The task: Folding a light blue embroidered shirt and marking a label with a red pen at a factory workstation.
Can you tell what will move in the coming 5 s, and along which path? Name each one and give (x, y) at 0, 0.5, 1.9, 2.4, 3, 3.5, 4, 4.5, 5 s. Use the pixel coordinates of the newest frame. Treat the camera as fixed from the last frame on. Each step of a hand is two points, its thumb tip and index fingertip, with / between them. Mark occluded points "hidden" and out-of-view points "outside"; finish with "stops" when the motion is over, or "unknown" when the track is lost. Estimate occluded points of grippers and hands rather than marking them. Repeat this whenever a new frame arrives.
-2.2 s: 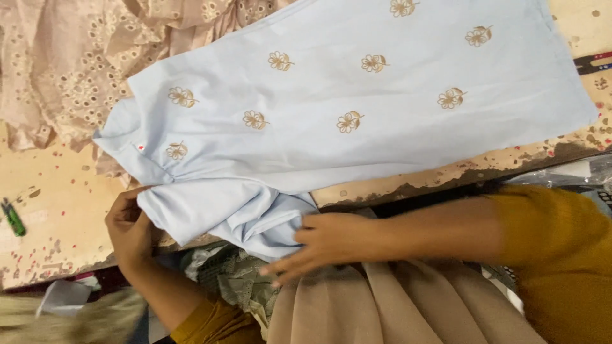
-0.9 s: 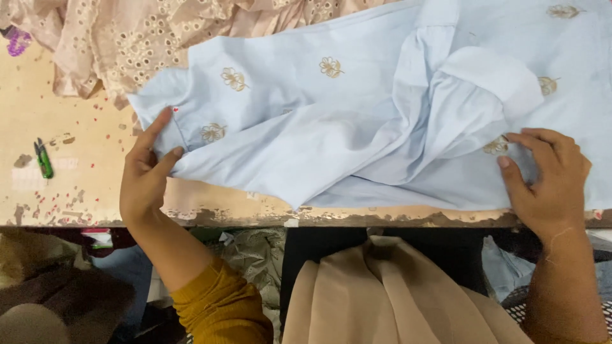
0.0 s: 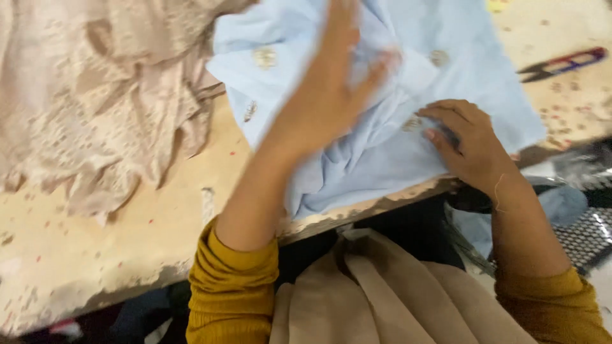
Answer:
light blue embroidered shirt: (378, 105) (329, 107) (309, 137) (308, 138) (308, 137) (301, 130) (330, 149) (356, 141) (388, 135)
left hand: (385, 60)/outside (278, 134)/(291, 117) (309, 226)/(314, 215) (308, 230)/(321, 230) (322, 240)/(319, 230) (302, 220)/(309, 212) (367, 283)/(387, 242) (284, 201)/(277, 139) (380, 120)/(395, 97)
right hand: (432, 132)/(425, 110) (377, 211)/(374, 181) (435, 89)/(432, 91) (441, 91)/(431, 108) (448, 109)/(431, 107) (458, 91)/(435, 99) (471, 86)/(443, 85) (362, 76)/(363, 81) (465, 133)/(480, 100)

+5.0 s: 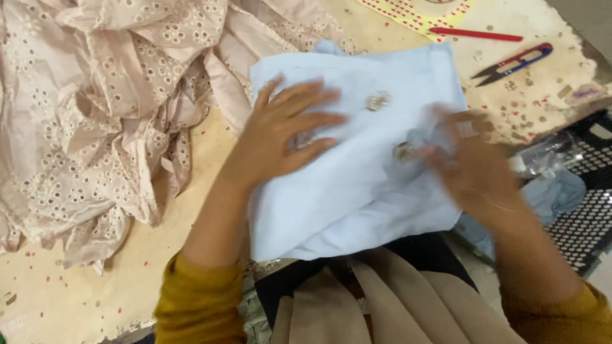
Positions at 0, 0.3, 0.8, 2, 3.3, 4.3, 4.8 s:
light blue embroidered shirt: (354, 153) (308, 173) (313, 93) (292, 132) stops
masking tape roll with red core: outside outside outside (323, 155) (246, 57) (243, 114) (263, 126)
pale pink eyelet garment: (115, 110) (115, 110) (115, 110) (75, 140) (98, 151) stops
left hand: (334, 144)/(344, 121) (307, 174)/(276, 145) (317, 105)/(291, 71) (205, 123)/(192, 105) (289, 141)/(249, 105) (285, 141)/(271, 112) (295, 154)/(293, 150)
right hand: (424, 142)/(435, 108) (328, 144)/(316, 133) (455, 13)/(441, 2) (350, 171)/(343, 168) (289, 72)/(276, 68) (288, 109)/(285, 110) (283, 105)/(263, 93)

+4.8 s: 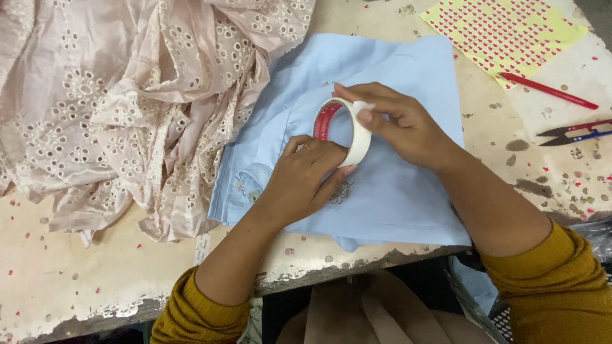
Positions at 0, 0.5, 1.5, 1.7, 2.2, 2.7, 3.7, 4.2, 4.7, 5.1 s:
masking tape roll with red core: (342, 132) (328, 134) (424, 135) (458, 97) (481, 105) (499, 110) stops
strip of white masking tape: hidden (362, 126) (472, 49) (484, 56) (523, 80) (352, 153) (349, 132) stops
red pen: (549, 91) (549, 91) (549, 91) (549, 91) (549, 91) (549, 91) (549, 91) (550, 86) (392, 63) (365, 84)
left hand: (350, 168)/(347, 163) (345, 155)/(340, 162) (445, 174)/(449, 157) (495, 140)/(484, 125) (412, 151)/(415, 149) (355, 185)/(336, 126) (351, 185)/(362, 158) (342, 171)/(353, 145) (354, 154)/(360, 114) (346, 151)/(352, 137)
right hand: (358, 112)/(337, 93) (378, 106)/(355, 111) (441, 46)/(471, 42) (540, 28)/(569, 11) (459, 109)/(463, 93) (342, 165)/(351, 153) (339, 104)/(359, 103) (560, 90)/(559, 84) (375, 100)/(389, 72) (327, 132)/(348, 124)

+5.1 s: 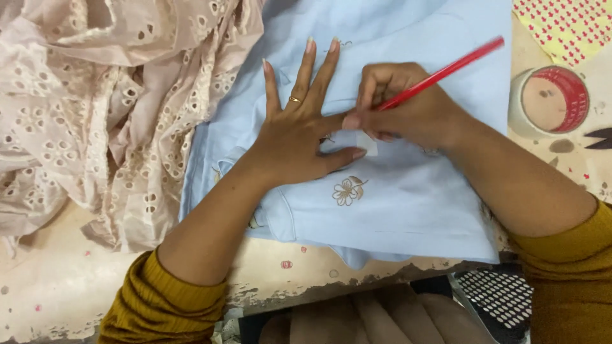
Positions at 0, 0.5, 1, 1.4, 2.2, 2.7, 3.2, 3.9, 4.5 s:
red pen: (435, 76) (409, 94) (401, 94) (402, 103) (403, 107) (405, 106) (401, 106) (408, 94) (407, 86)
left hand: (365, 152)/(371, 130) (353, 153)/(354, 140) (350, 148)/(346, 146) (350, 145)/(351, 148) (351, 148)/(345, 146) (352, 151)/(347, 148) (353, 151)/(352, 140) (351, 153)/(360, 131) (352, 151)/(361, 131)
right hand: (342, 124)/(372, 116) (341, 124)/(380, 138) (341, 128)/(381, 139) (339, 128)/(380, 141) (342, 121)/(378, 137) (338, 116)/(369, 136) (343, 113)/(375, 132) (341, 104)/(377, 128) (342, 109)/(375, 129)

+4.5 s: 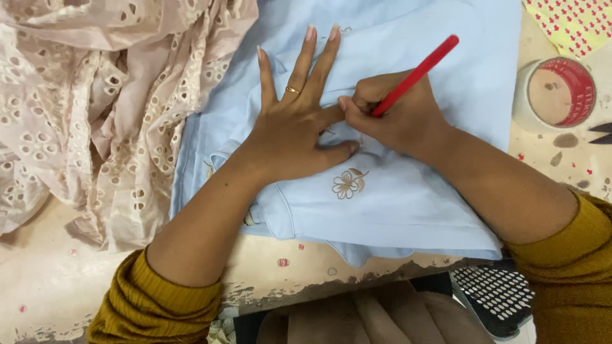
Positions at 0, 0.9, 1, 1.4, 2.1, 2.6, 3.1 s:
red pen: (414, 76) (429, 46) (427, 52) (415, 44) (408, 61) (407, 61) (411, 54)
left hand: (354, 145)/(362, 124) (370, 139)/(369, 107) (371, 140)/(362, 112) (368, 139)/(367, 93) (370, 138)/(360, 103) stops
right hand: (342, 101)/(378, 122) (343, 80)/(377, 107) (343, 81)/(379, 106) (340, 82)/(377, 102) (336, 83)/(375, 108) (335, 82)/(373, 104) (340, 76)/(377, 102)

